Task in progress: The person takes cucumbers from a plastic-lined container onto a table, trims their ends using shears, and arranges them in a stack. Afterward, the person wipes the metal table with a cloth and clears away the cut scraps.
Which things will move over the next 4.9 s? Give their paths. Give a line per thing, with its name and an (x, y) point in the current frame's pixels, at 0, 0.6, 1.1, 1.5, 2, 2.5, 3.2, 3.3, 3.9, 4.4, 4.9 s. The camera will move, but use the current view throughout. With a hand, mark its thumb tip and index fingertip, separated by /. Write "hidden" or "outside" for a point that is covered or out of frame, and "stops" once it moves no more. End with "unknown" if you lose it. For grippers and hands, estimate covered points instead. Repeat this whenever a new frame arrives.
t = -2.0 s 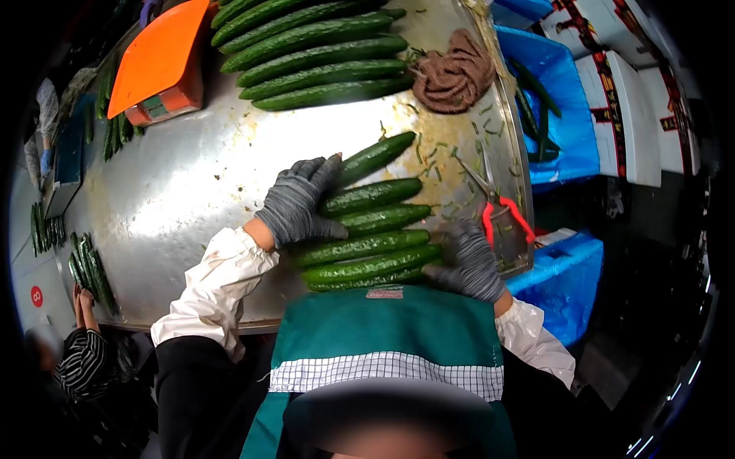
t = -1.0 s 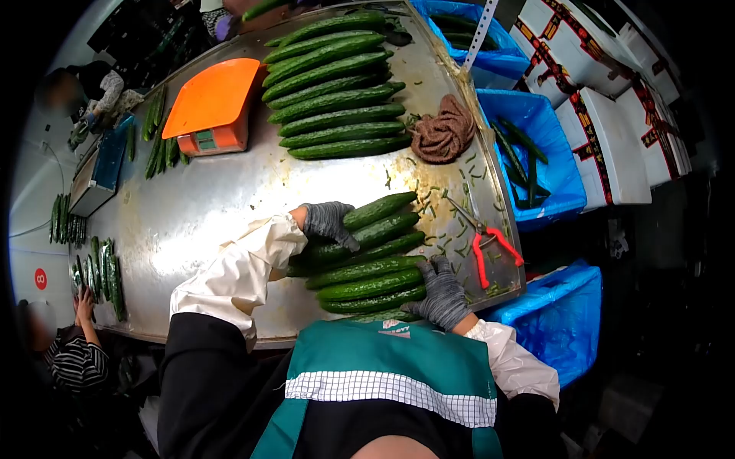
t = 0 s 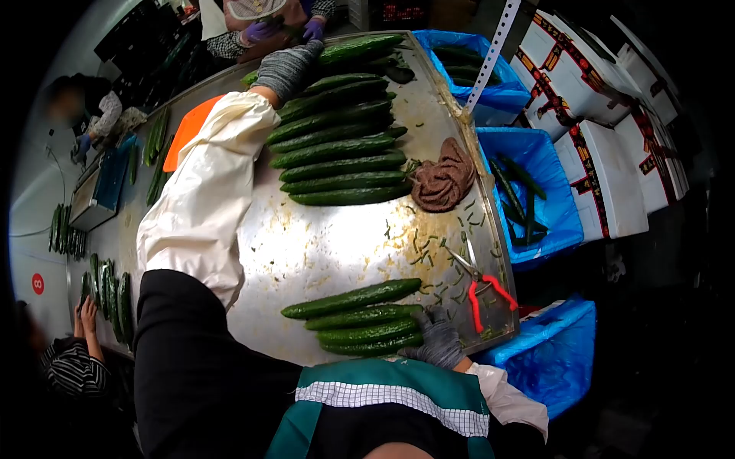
pair of cucumbers: (333, 53) (346, 68) (337, 73) hidden hidden hidden hidden hidden hidden hidden hidden
bunch of four cucumbers: (363, 320) (363, 320) (363, 320) (363, 320) (374, 316) (373, 317) (358, 302) (356, 300) (339, 259) (337, 123) (326, 153)
left hand: (313, 66)/(317, 51) (321, 82)/(321, 58) (324, 86)/(325, 61) (330, 93)/(330, 61) (366, 348)/(388, 291) (366, 346)/(381, 284) (363, 341)/(372, 286) (361, 339)/(368, 283) (342, 302)/(346, 243) (325, 160)/(348, 106) (332, 169)/(353, 122)
right hand: (404, 354)/(416, 313) (404, 354)/(414, 314) (404, 351)/(417, 310) (410, 351)/(417, 314) (413, 330)/(425, 310) (405, 312)/(418, 301) (389, 297)/(390, 283) (386, 296)/(383, 284) (364, 257)/(351, 238) (361, 137)/(360, 125) (393, 253)/(396, 230)

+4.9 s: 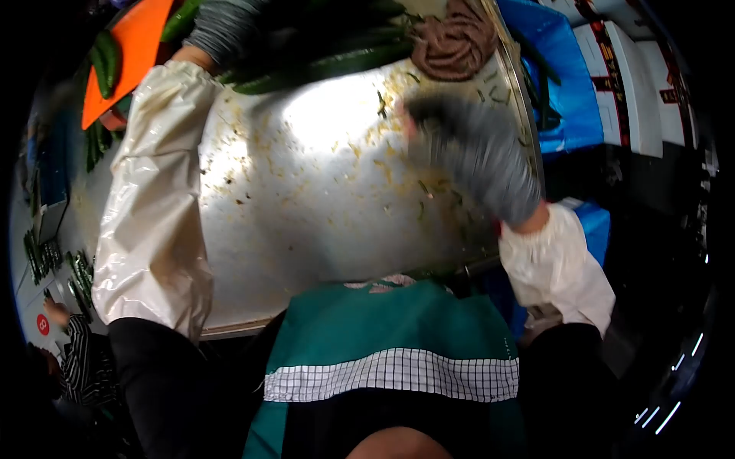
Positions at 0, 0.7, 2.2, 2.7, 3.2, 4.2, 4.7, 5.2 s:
bunch of four cucumbers: (276, 14) outside outside outside outside outside outside outside
single cucumber: hidden (405, 247) (320, 72) (321, 60) (317, 33) outside outside outside
stack of cucumbers: (316, 34) (316, 34) outside outside outside outside stops
left hand: (287, 31)/outside (278, 16)/outside (291, 28)/outside (294, 21)/outside outside outside outside outside
right hand: (411, 150)/(409, 110) (460, 240)/(456, 204) (312, 49)/(311, 67) (314, 32)/(319, 41) outside/(309, 13) outside outside outside

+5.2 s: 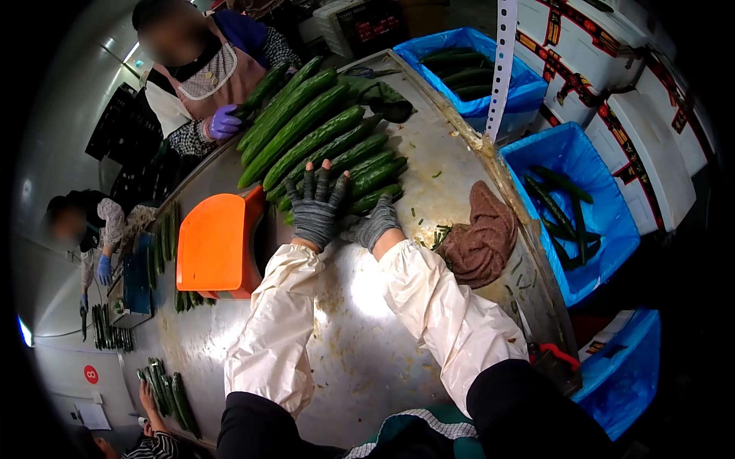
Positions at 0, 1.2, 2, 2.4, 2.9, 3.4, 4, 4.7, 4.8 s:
stack of cucumbers: (319, 140) (323, 158) stops
brown cloth: (479, 239) (479, 239) (501, 241) (423, 197) (485, 316) (446, 313) (270, 306) (295, 404) (284, 406)
red-handled shears: (549, 350) (539, 351) (581, 396) (591, 420) (594, 423) (584, 435) (569, 438) (569, 445) (569, 447)
left hand: (356, 219)/(346, 172) (451, 282)/(413, 255) (513, 230)/(502, 214) (438, 218)/(430, 196) (471, 318)/(475, 297) (463, 355)/(470, 341) (271, 330)/(266, 314) (279, 425)/(268, 406) (287, 421)/(276, 407)
right hand: (390, 191)/(353, 203) (520, 386)/(549, 355) (566, 407)/(589, 387) (569, 441)/(594, 417) (572, 442)/(599, 415) (564, 451)/(588, 425) (551, 456)/(576, 428) (553, 457)/(576, 434) (554, 458)/(580, 434)

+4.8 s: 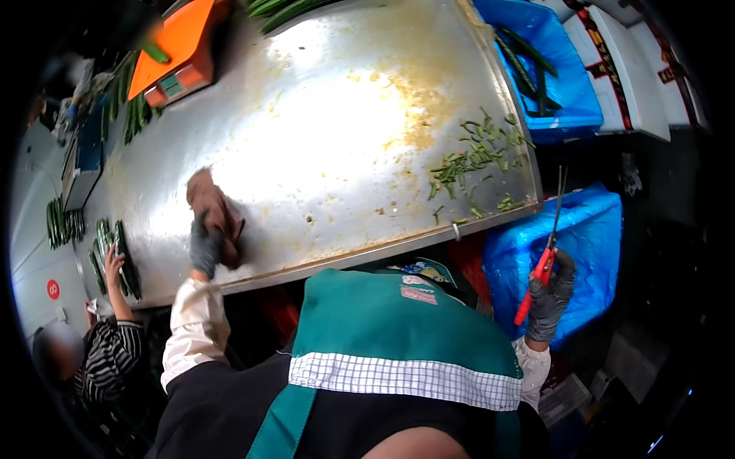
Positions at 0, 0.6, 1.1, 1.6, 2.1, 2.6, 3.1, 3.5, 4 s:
brown cloth: (215, 212) (460, 143) (266, 61) (448, 70) (482, 18) (477, 27) stops
red-handled shears: (548, 252) (563, 279) (562, 275) (558, 291) (523, 231) (440, 82) (465, 53) stops
green cucumber scraps: (477, 155) (505, 146) (503, 150) (503, 150) (503, 150) (503, 150) (501, 156) (498, 161) (490, 166)
left hand: (214, 226)/(206, 210) (481, 174)/(477, 142) (273, 53)/(271, 39) (487, 89)/(483, 74) (499, 7)/outside (468, 29)/(475, 14) (419, 124)/(420, 108) (477, 152)/(482, 138) (491, 136)/(497, 124)
right hand: (529, 273)/(556, 249) (542, 299)/(566, 281) (541, 292)/(566, 276) (535, 307)/(560, 294) (504, 260)/(528, 238) (419, 100)/(449, 89) (464, 63)/(484, 61) (506, 112)/(510, 113) (494, 168)/(493, 156)

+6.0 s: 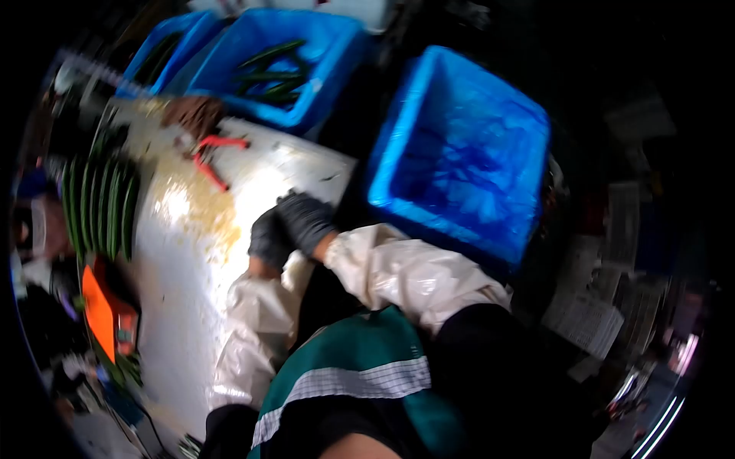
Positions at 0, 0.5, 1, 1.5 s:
left hand: (275, 210)/(289, 202) (515, 155)/(519, 147) (568, 189)/(568, 183) (296, 211)/(284, 214)
right hand: (286, 209)/(285, 208) (510, 153)/(511, 140) (579, 175)/(579, 170) (549, 161)/(543, 162)

